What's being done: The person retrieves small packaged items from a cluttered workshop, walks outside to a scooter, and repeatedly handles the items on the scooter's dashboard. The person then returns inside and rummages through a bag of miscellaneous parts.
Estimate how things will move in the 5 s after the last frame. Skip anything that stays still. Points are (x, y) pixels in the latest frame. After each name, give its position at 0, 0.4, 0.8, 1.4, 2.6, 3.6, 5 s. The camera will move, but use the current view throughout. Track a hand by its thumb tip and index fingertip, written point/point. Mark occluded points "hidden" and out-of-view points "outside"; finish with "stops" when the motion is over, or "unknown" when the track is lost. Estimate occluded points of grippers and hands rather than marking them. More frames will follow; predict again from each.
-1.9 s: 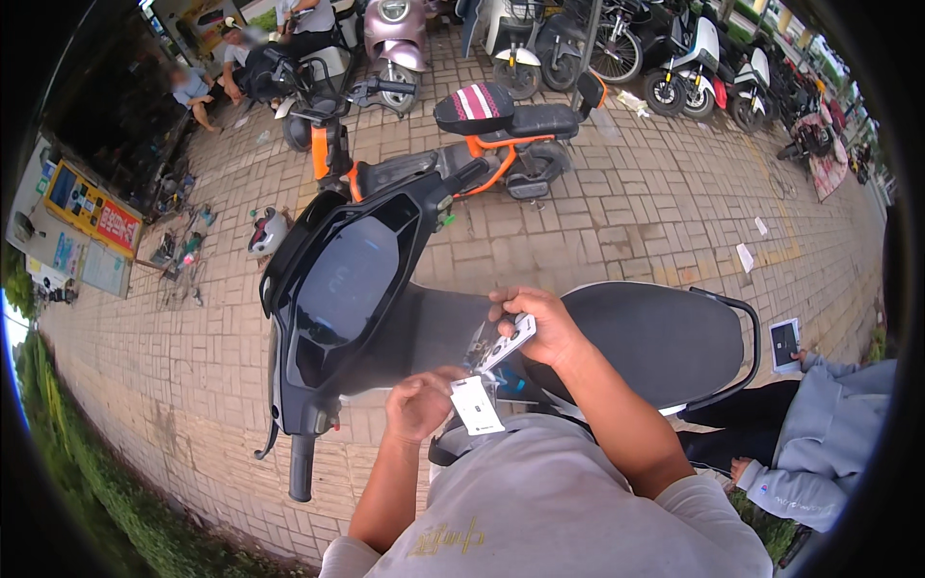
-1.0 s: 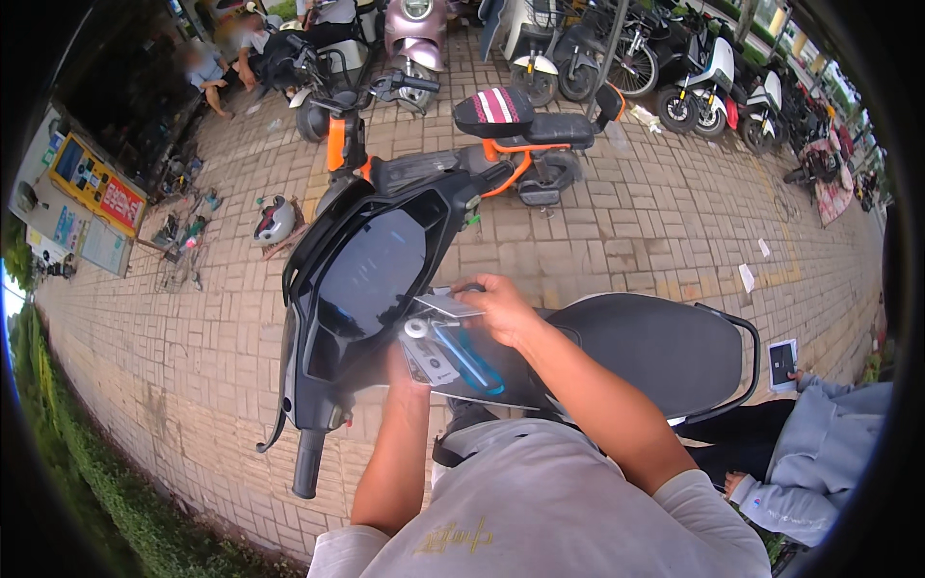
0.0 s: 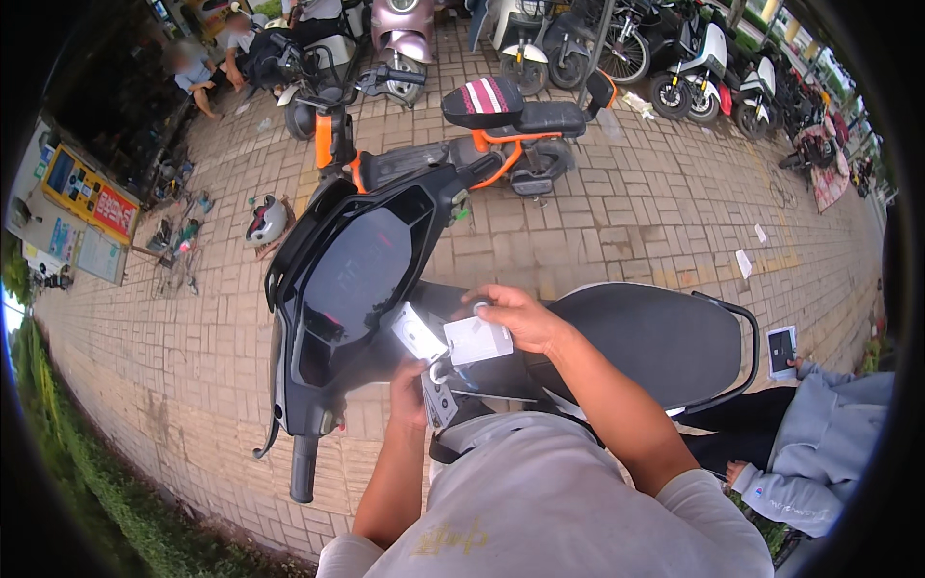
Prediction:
bunch of key cards with blue lanyard: (448, 354) (458, 398) (442, 363) (437, 358) hidden (429, 390) (432, 363)
left hand: (422, 363)/(431, 345) (444, 399)/(448, 402) (421, 372)/(433, 364) (416, 370)/(428, 361) (398, 356)/(409, 352) (376, 377)/(382, 393) (414, 371)/(422, 365)
right hand: (478, 315)/(463, 303) (478, 318)/(466, 308) (420, 290)/(409, 284) (415, 296)/(402, 286) (399, 297)/(406, 295) (481, 352)/(472, 342) (410, 285)/(400, 282)

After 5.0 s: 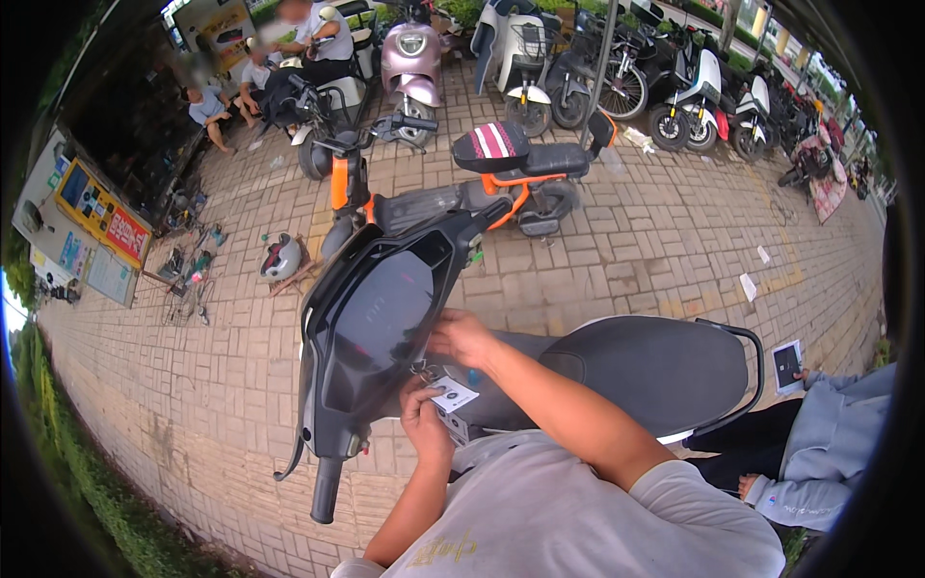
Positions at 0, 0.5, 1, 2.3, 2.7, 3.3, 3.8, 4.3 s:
bunch of key cards with blue lanyard: (449, 394) (471, 417) (484, 451) (217, 452) (171, 342) (158, 222) (159, 176) (169, 139)
left hand: (432, 402)/(441, 397) (428, 413)/(434, 411) (444, 441)/(461, 423) (228, 457)/(226, 449) (165, 344)/(174, 345) (161, 211)/(167, 217) (141, 179)/(142, 177) (145, 154)/(146, 153)
right hand: (428, 323)/(419, 320) (490, 374)/(485, 346) (518, 411)/(508, 399) (200, 444)/(210, 446) (149, 320)/(155, 311) (164, 225)/(164, 217) (176, 173)/(178, 174) (189, 127)/(190, 128)

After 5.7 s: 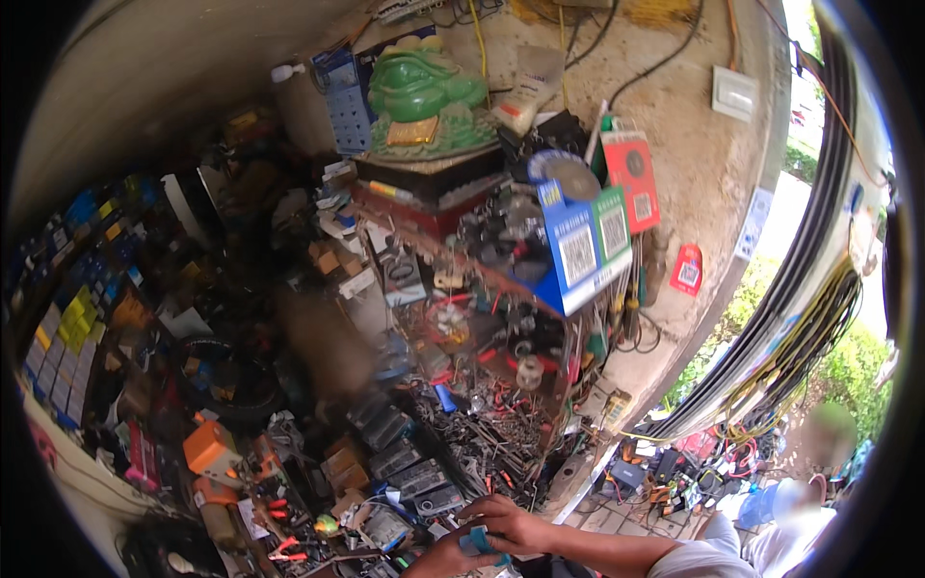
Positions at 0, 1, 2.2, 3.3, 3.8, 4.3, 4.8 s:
bunch of key cards with blue lanyard: (478, 542) (436, 414) (420, 426) (412, 415) (417, 429) (414, 424) (409, 420)
left hand: (491, 557)/(487, 532) (451, 438)/(473, 414) (411, 408)/(409, 426) (417, 423)/(417, 411) (424, 438)/(417, 413) (415, 416)/(419, 412) (404, 417)/(405, 415)
right hand: (484, 543)/(471, 532) (423, 386)/(418, 371) (566, 162)/(572, 161) (566, 150)/(568, 143) (536, 135)/(531, 130) (561, 101)/(557, 96) (567, 102)/(561, 96)

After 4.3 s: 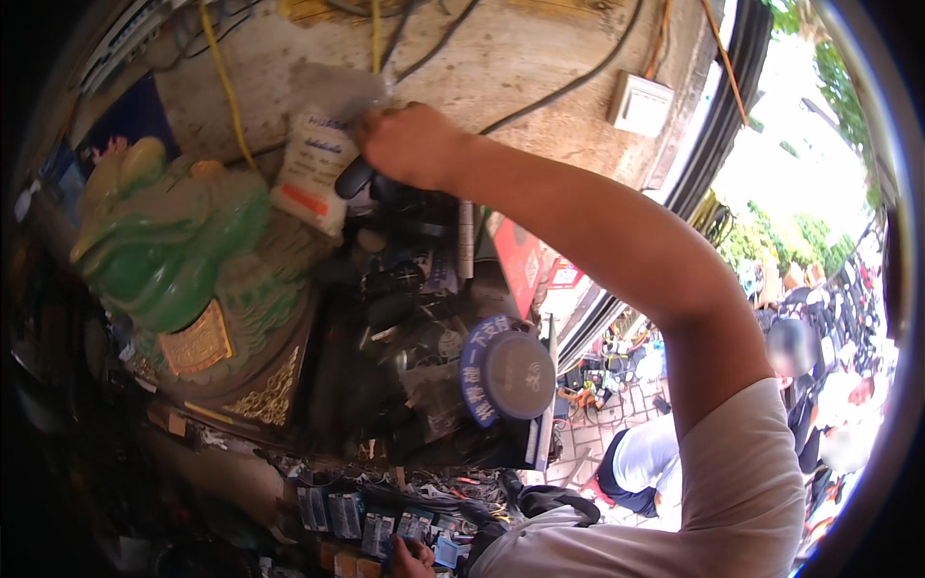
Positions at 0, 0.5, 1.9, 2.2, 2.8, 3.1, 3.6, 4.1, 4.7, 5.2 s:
bunch of key cards with blue lanyard: (419, 549) (407, 545) (414, 542) (412, 531) (419, 532) (416, 528) (417, 538) (424, 541) (420, 547) (416, 538)
black key fob: (354, 176) (371, 191) hidden hidden hidden hidden hidden hidden hidden hidden
blue and white leaflet: hidden (389, 270) (389, 270) (389, 270) (400, 270) (404, 253) (409, 228) (410, 223) (411, 216) (406, 211)
left hand: (414, 543)/(411, 537) (403, 547)/(400, 544) (410, 531)/(434, 546) (421, 531)/(429, 539) (438, 539)/(417, 521) (435, 536)/(417, 518) (442, 544)/(415, 528) (454, 544)/(426, 527) (448, 547)/(421, 534) (409, 537)/(434, 551)
right hand: (390, 154)/(379, 142) (405, 157)/(390, 147) (400, 321)/(375, 279) (412, 334)/(378, 313) (445, 281)/(445, 274) (424, 246)/(427, 232) (413, 234)/(415, 213) (419, 258)/(421, 251) (425, 242)/(403, 236) (410, 233)/(404, 227)

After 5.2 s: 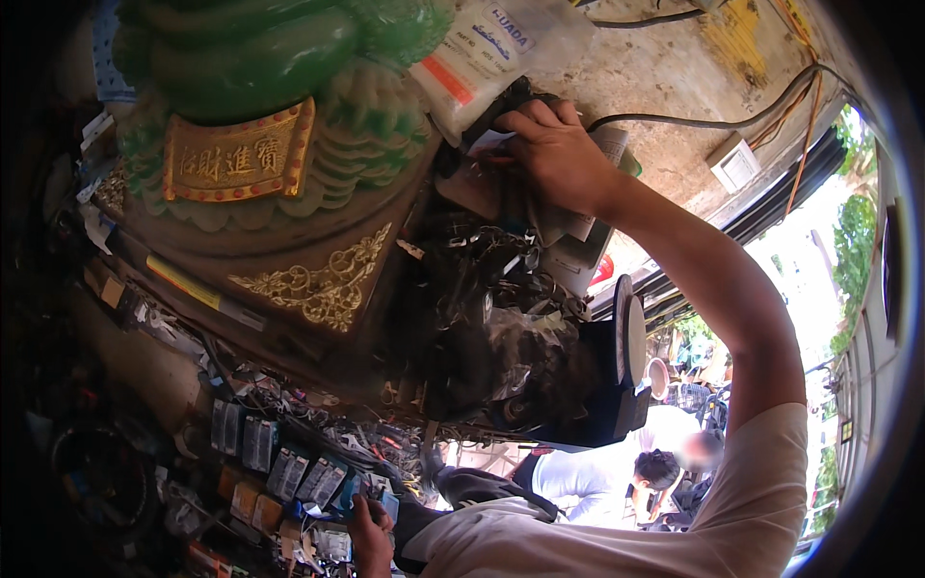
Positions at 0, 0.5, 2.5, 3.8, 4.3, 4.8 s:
bunch of key cards with blue lanyard: (361, 499) (347, 498) (354, 505) (411, 503) (419, 508) (581, 543)
blue and white leaflet: (491, 143) hidden hidden hidden hidden (572, 192)
left hand: (354, 495)/(378, 517) (369, 516)/(347, 492) (357, 494)/(378, 516) (433, 511)/(452, 527) (445, 514)/(462, 532) (672, 547)/(648, 537)
right hand: (523, 162)/(514, 154) (496, 190)/(487, 183) (511, 176)/(501, 152) (513, 172)/(515, 151) (502, 204)/(479, 177) (617, 555)/(595, 532)

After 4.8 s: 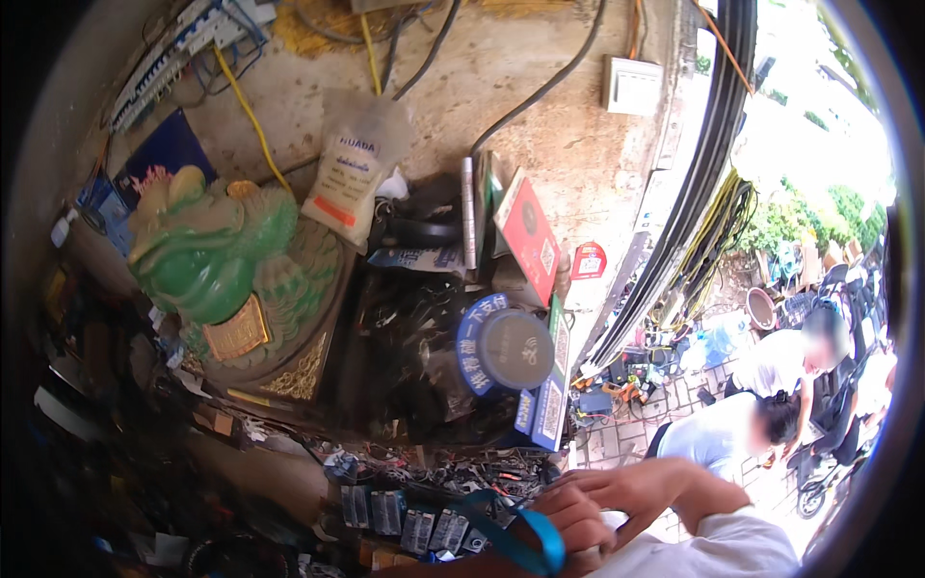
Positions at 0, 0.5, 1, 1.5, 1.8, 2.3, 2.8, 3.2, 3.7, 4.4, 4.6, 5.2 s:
bunch of key cards with blue lanyard: (520, 535) (708, 387) (575, 272) (556, 285) (559, 283) (562, 285) (560, 282) (558, 279) (550, 272) (593, 296) (602, 323) (610, 383)
green payment sign: (488, 202) (488, 202) (488, 202) (477, 188) (468, 189) (499, 228) (482, 204) stops
left hand: (619, 548)/(604, 534) (500, 316)/(493, 303) (478, 248)/(457, 171) (478, 221)/(477, 197) (464, 230)/(463, 207) (495, 289)/(477, 225) (451, 186)/(444, 178) (473, 241)/(472, 233) (455, 216)/(453, 204) (397, 251)/(430, 226) (397, 231)/(429, 202) (429, 343)/(409, 303)
right hand: (595, 551)/(548, 526) (750, 331)/(732, 350) (563, 292)/(573, 232) (536, 317)/(554, 234) (543, 313)/(555, 234) (550, 320)/(560, 237) (546, 320)/(556, 239) (544, 320)/(555, 241) (534, 306)/(545, 231) (585, 303)/(586, 260) (596, 333)/(594, 290) (605, 409)/(590, 369)

